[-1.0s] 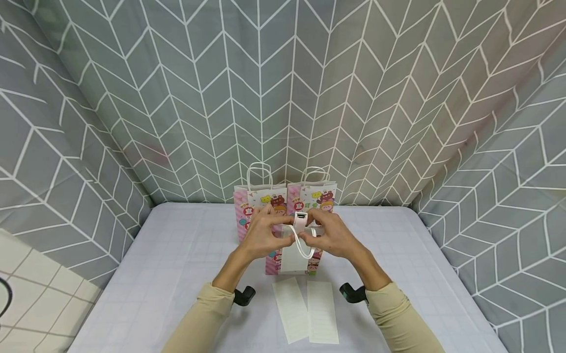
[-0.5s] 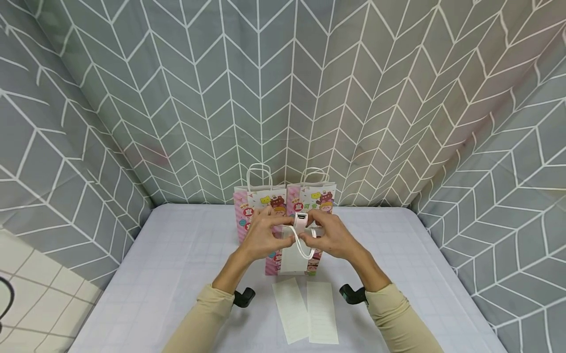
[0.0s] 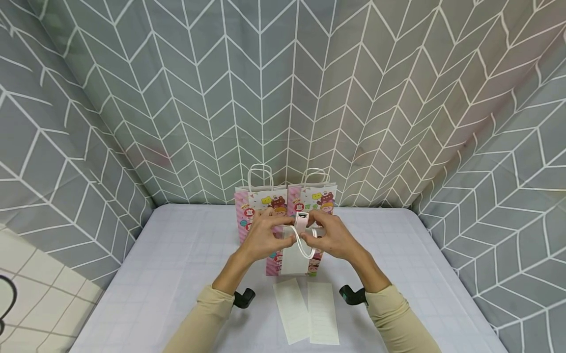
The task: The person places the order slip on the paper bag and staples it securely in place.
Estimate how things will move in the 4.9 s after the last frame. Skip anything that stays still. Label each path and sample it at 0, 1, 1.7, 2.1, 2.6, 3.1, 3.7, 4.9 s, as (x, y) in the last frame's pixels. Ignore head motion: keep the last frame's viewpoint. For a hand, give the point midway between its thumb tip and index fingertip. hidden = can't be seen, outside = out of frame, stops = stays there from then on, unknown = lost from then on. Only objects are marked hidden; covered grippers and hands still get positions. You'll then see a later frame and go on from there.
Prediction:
pink cartoon paper bag with stapled slip: (294, 250) (295, 250) (295, 250) (295, 249) (295, 249) (294, 249) (287, 247) (266, 246)
small pink stapler: (302, 223) (301, 222) (302, 221) (303, 217) (314, 209) (325, 207) (335, 217) (350, 253)
left hand: (295, 232) (295, 232) (295, 231) (288, 226) (278, 238) (274, 239) (267, 237) (243, 238)
right hand: (300, 233) (299, 231) (300, 231) (302, 229) (312, 211) (324, 207) (336, 218) (350, 252)

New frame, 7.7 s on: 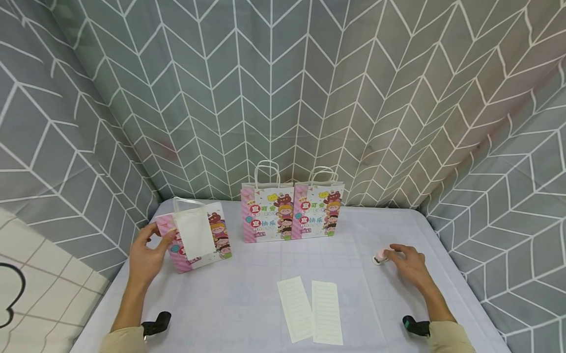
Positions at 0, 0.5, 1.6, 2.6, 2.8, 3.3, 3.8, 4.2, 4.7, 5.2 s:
pink cartoon paper bag with stapled slip: (195, 236) (184, 236) (174, 235) (169, 234) stops
left hand: (164, 231) (152, 234) (141, 235) (133, 234) (129, 232) (122, 233) (148, 233) (193, 237) (222, 245) (251, 259)
right hand: (389, 251) (377, 233) (343, 204) (335, 204) (334, 205) (334, 206) (335, 206) (336, 207) stops

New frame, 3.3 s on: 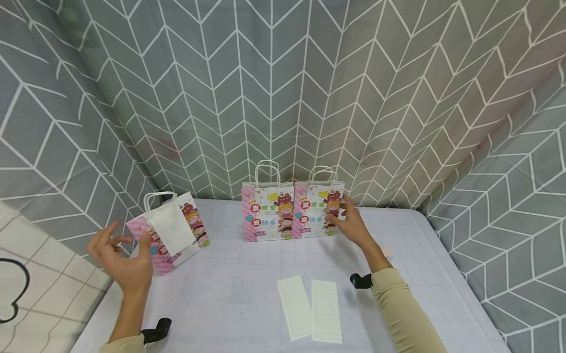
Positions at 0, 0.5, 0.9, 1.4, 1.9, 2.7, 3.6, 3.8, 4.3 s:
pink cartoon paper bag: (318, 210) (318, 211) (320, 212) (321, 214) (320, 215) (321, 216) (322, 218) (322, 219) (324, 223)
left hand: (124, 230) (150, 231) (194, 235) (223, 243) (251, 257) (278, 282) (284, 292) stops
right hand: (334, 205) (335, 205) (336, 207) (335, 210) (335, 210) (335, 211) (338, 215) (339, 216) (339, 220)

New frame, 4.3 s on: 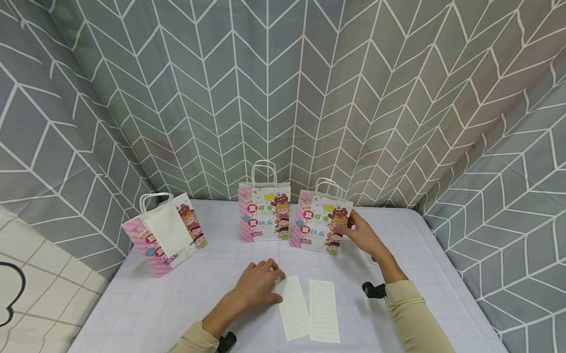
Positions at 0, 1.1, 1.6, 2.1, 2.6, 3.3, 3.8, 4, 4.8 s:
pink cartoon paper bag: (321, 223) (322, 228) (321, 229) (319, 232) (316, 233) (317, 236) (313, 238) (313, 239) (307, 242)
white order slip: (293, 307) (288, 312) (288, 311) (288, 310) (289, 307) (289, 304) (288, 299) (288, 296) (290, 284)
left hand: (282, 293) (276, 298) (274, 293) (275, 289) (277, 285) (277, 281) (278, 277) (279, 274) (281, 267)
right hand: (336, 220) (338, 225) (337, 227) (336, 229) (333, 230) (334, 233) (331, 236) (329, 236) (323, 236)

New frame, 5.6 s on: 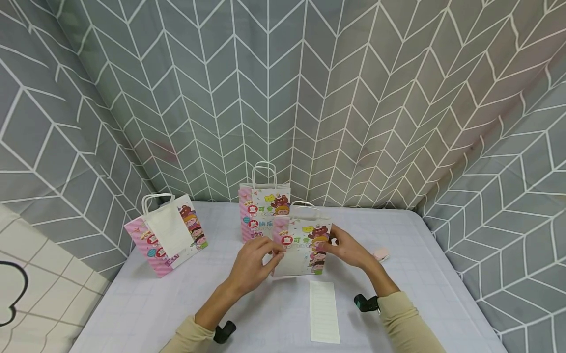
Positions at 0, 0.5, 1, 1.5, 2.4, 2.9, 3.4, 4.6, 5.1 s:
pink cartoon paper bag: (300, 245) (294, 247) (291, 247) stops
white order slip: (293, 262) (292, 258) (291, 252) (289, 245) (284, 239) (282, 241) (282, 241) (287, 243) (287, 244)
left hand: (282, 258) (281, 249) (280, 242) (278, 233) (273, 226) (271, 225) (272, 223) (277, 226) (278, 225)
right hand: (316, 240) (312, 240) (310, 241) (307, 238) (305, 240) (305, 237) (305, 234) (301, 228) (301, 228)

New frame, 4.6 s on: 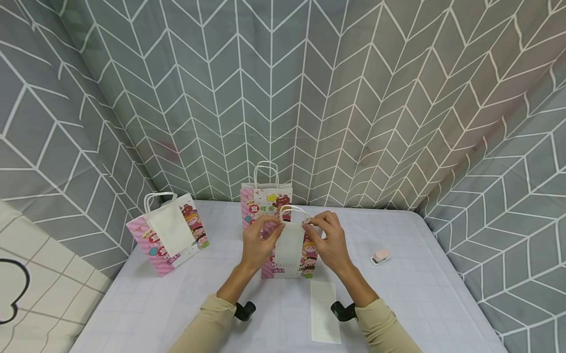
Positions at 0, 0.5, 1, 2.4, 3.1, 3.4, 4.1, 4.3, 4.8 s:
right hand: (302, 227) (303, 228) (304, 229) (355, 244) (378, 252) (383, 252) (378, 253) stops

